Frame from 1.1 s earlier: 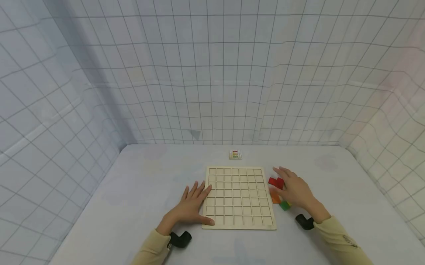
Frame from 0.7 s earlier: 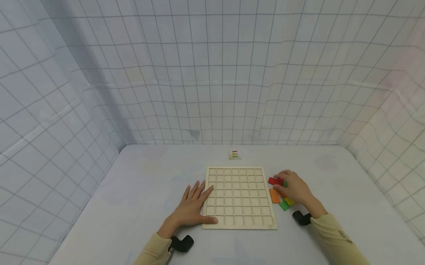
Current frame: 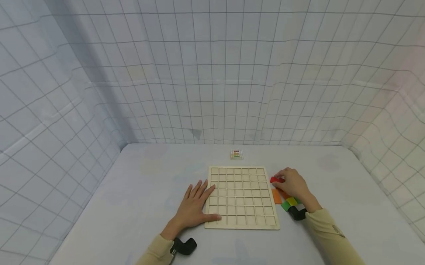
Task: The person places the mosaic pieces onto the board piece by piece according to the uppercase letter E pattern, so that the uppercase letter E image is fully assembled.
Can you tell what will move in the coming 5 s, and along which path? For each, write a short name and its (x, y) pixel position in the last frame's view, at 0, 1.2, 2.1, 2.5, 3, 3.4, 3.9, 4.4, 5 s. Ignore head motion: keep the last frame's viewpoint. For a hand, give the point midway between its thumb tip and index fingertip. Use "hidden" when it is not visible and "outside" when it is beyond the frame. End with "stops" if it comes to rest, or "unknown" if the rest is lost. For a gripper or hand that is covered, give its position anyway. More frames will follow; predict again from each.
red square tile: (274, 180) (254, 176) (231, 176) stops
right hand: (267, 181) (245, 177) (225, 174) (224, 175) (225, 176) (226, 177) (231, 186) (248, 186) (273, 186)

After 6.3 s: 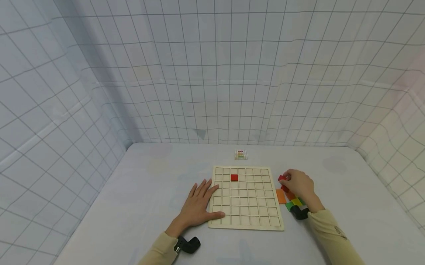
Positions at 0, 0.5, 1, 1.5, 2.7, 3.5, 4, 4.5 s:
red square tile: (282, 178) (282, 179) (280, 180) (265, 178) (242, 178) stops
right hand: (275, 181) (275, 181) (273, 181) (257, 178) (238, 177) (238, 179) (238, 188) (252, 191)

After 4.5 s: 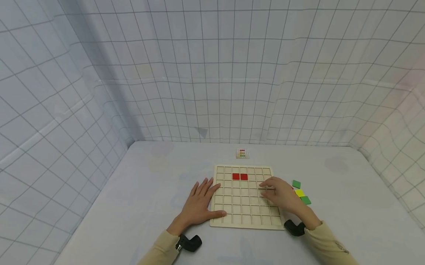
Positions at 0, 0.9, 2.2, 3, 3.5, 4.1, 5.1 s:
red square tile: (287, 188) (287, 187) (285, 183) (284, 180) (271, 178) (256, 180) (251, 177)
right hand: (253, 190) (280, 189) (278, 184) (276, 181) (263, 179) (250, 179) (246, 176)

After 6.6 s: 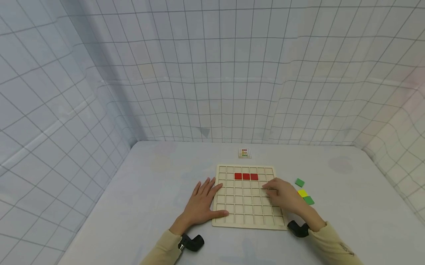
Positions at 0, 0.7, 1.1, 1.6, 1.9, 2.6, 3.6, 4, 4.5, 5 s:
right hand: (258, 190) (288, 196) (294, 198) (292, 196) stops

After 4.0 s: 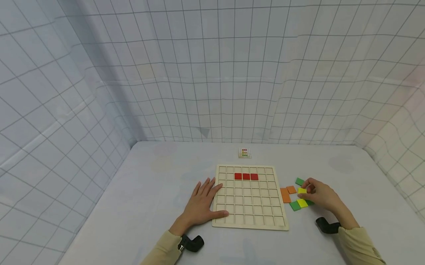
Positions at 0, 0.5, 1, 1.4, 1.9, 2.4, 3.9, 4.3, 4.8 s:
yellow square tile: (302, 191) (303, 191) (303, 191) (303, 191) (289, 188) (256, 185) (238, 184) stops
right hand: (293, 193) (294, 193) (294, 193) (296, 192) (279, 190) (250, 186) (235, 185) (234, 189) (237, 198)

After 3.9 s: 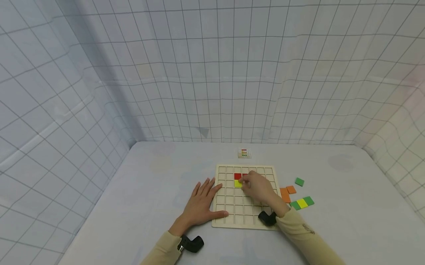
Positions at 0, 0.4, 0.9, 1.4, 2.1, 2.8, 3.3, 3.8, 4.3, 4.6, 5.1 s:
orange square tile: (291, 189) (291, 189) (291, 189) (291, 189) (291, 189) (291, 190) (292, 190) (294, 191) (289, 187) (271, 184) (244, 188)
right hand: (234, 185) (234, 189) (236, 198) (241, 207) (277, 192) (283, 192) (283, 193) (285, 194) (277, 188) (261, 186) (235, 189)

